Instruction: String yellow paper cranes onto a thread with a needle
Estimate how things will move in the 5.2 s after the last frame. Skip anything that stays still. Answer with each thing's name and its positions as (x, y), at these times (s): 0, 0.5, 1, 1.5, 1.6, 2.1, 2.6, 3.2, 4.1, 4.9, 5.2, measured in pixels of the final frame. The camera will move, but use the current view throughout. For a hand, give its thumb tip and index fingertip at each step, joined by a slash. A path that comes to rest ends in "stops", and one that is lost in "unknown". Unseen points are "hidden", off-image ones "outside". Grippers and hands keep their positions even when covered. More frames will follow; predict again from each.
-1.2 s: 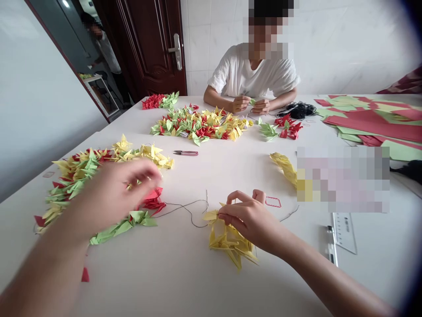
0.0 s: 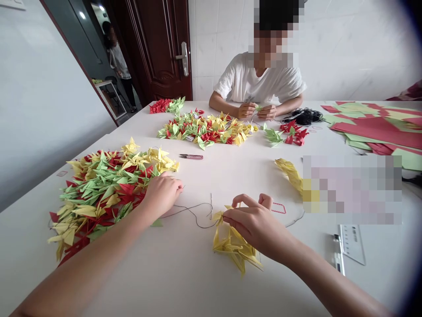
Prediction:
string of yellow paper cranes: (234, 241) (234, 242) (235, 241) (237, 238) (239, 238) (241, 244) (247, 235) (243, 204) (220, 223) (227, 221) (227, 221)
left hand: (180, 189)/(177, 196) (211, 218)/(214, 212) (211, 219)/(213, 224) (220, 196)/(213, 209) (227, 196)/(218, 208) (248, 179)/(240, 195) (325, 118)/(302, 155) (157, 131)/(158, 148) (180, 248)/(173, 242) (180, 238)/(196, 220) (183, 237)/(200, 219)
right hand: (233, 215)/(231, 227) (231, 213)/(228, 224) (232, 208)/(229, 218) (226, 221)/(226, 219) (228, 222)/(229, 205) (232, 209)/(229, 212) (263, 218)/(256, 164) (258, 217)/(248, 205) (229, 239)/(219, 237) (208, 278)/(200, 276) (208, 274)/(199, 278)

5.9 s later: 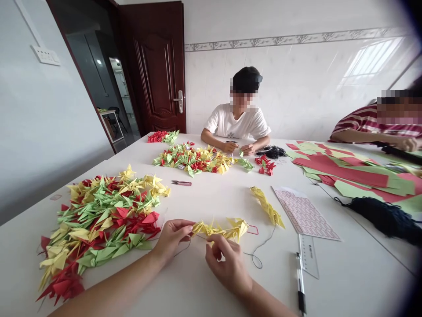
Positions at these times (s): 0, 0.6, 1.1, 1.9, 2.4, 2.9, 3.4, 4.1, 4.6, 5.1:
string of yellow paper cranes: (220, 230) (217, 227) (218, 227) (216, 230) (215, 230) (214, 231) (209, 233) stops
left hand: (195, 225)/(198, 223) (200, 240)/(204, 237) (202, 241)/(197, 237) (193, 233)/(190, 237) (193, 240)/(190, 244) (192, 234)/(190, 240) (186, 238)/(178, 242) (197, 233)/(190, 245) (194, 231)/(189, 243) (194, 231)/(190, 243)
right hand: (210, 243)/(208, 243) (203, 241)/(207, 240) (215, 235)/(214, 246) (222, 231)/(223, 244) (217, 235)/(218, 247) (216, 233)/(216, 239) (208, 238)/(206, 231) (214, 229)/(212, 231) stops

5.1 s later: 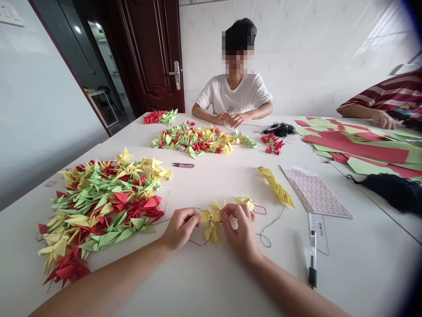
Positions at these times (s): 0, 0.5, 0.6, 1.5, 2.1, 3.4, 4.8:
string of yellow paper cranes: (218, 217) (216, 227) (214, 228) (211, 224) (212, 225) (213, 223) (212, 219)
left hand: (199, 215)/(195, 227) (196, 231)/(188, 234) (196, 229)/(189, 232) (192, 230)/(187, 232) (204, 212)/(202, 221) (203, 210)/(199, 222) (198, 231)/(201, 236)
right hand: (224, 213)/(222, 214) (228, 222)/(215, 218) (227, 229)/(213, 221) (215, 221)/(209, 219) (215, 215)/(211, 210) (219, 213)/(214, 214) (224, 210)/(216, 211)

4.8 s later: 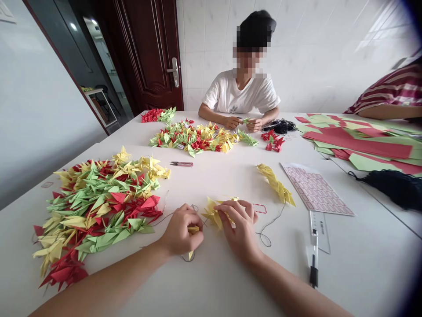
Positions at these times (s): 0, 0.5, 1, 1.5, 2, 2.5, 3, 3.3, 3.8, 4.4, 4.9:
string of yellow paper cranes: (210, 218) (207, 226) (207, 224) (206, 225) (205, 225) (207, 226) (205, 225) (204, 228) (209, 233) (208, 230) (210, 229)
left hand: (197, 231)/(200, 236) (204, 219)/(205, 218) (201, 215)/(201, 218) (208, 235)/(205, 205) (199, 222)/(200, 216) (200, 230)/(199, 239) (201, 218)/(202, 228) (200, 225)/(198, 233) (203, 221)/(196, 231) (201, 215)/(198, 223) (200, 209)/(198, 216)
right hand: (223, 210)/(215, 211) (217, 214)/(209, 216) (219, 212)/(211, 212) (214, 218)/(205, 221) (221, 232)/(207, 217) (219, 218)/(212, 215) (220, 211)/(216, 210) (220, 211)/(215, 210) (219, 209)/(214, 210) (215, 215)/(216, 218) (222, 213)/(220, 221)

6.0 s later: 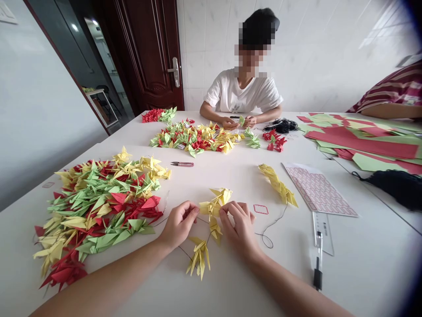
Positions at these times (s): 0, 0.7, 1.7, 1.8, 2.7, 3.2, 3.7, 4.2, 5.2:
left hand: (200, 207)/(198, 216) (203, 225)/(198, 234) (201, 209)/(199, 216) (200, 208)/(198, 216) (197, 206)/(195, 215) (200, 208)/(196, 217) (198, 206)/(196, 217) (202, 211)/(205, 210) (204, 215)/(202, 224)
right hand: (222, 210)/(222, 220) (212, 217)/(215, 227) (215, 213)/(216, 220) (217, 211)/(218, 221) (220, 210)/(222, 221) (220, 210)/(221, 222) (226, 206)/(225, 220) (217, 210)/(213, 213) (219, 211)/(217, 216)

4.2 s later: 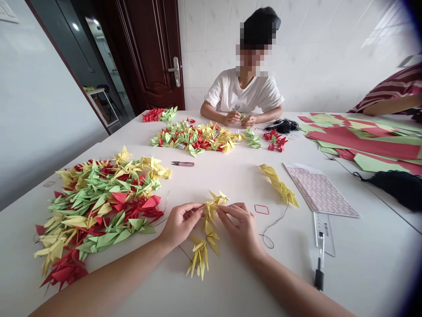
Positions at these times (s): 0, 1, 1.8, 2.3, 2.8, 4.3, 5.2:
string of yellow paper cranes: (209, 230) (209, 234) (209, 234) (209, 233) (209, 233) (209, 234) (206, 239)
left hand: (203, 210)/(206, 209) (204, 215)/(202, 223) (205, 217)/(206, 219) (203, 212)/(203, 218) (204, 211)/(204, 215) (206, 228)/(208, 213) (202, 226)/(206, 226)
right hand: (218, 209)/(214, 213) (220, 211)/(218, 216) (215, 218)/(214, 216) (218, 213)/(216, 218) (219, 212)/(218, 217) (215, 217)/(214, 220) (210, 221)/(207, 222)

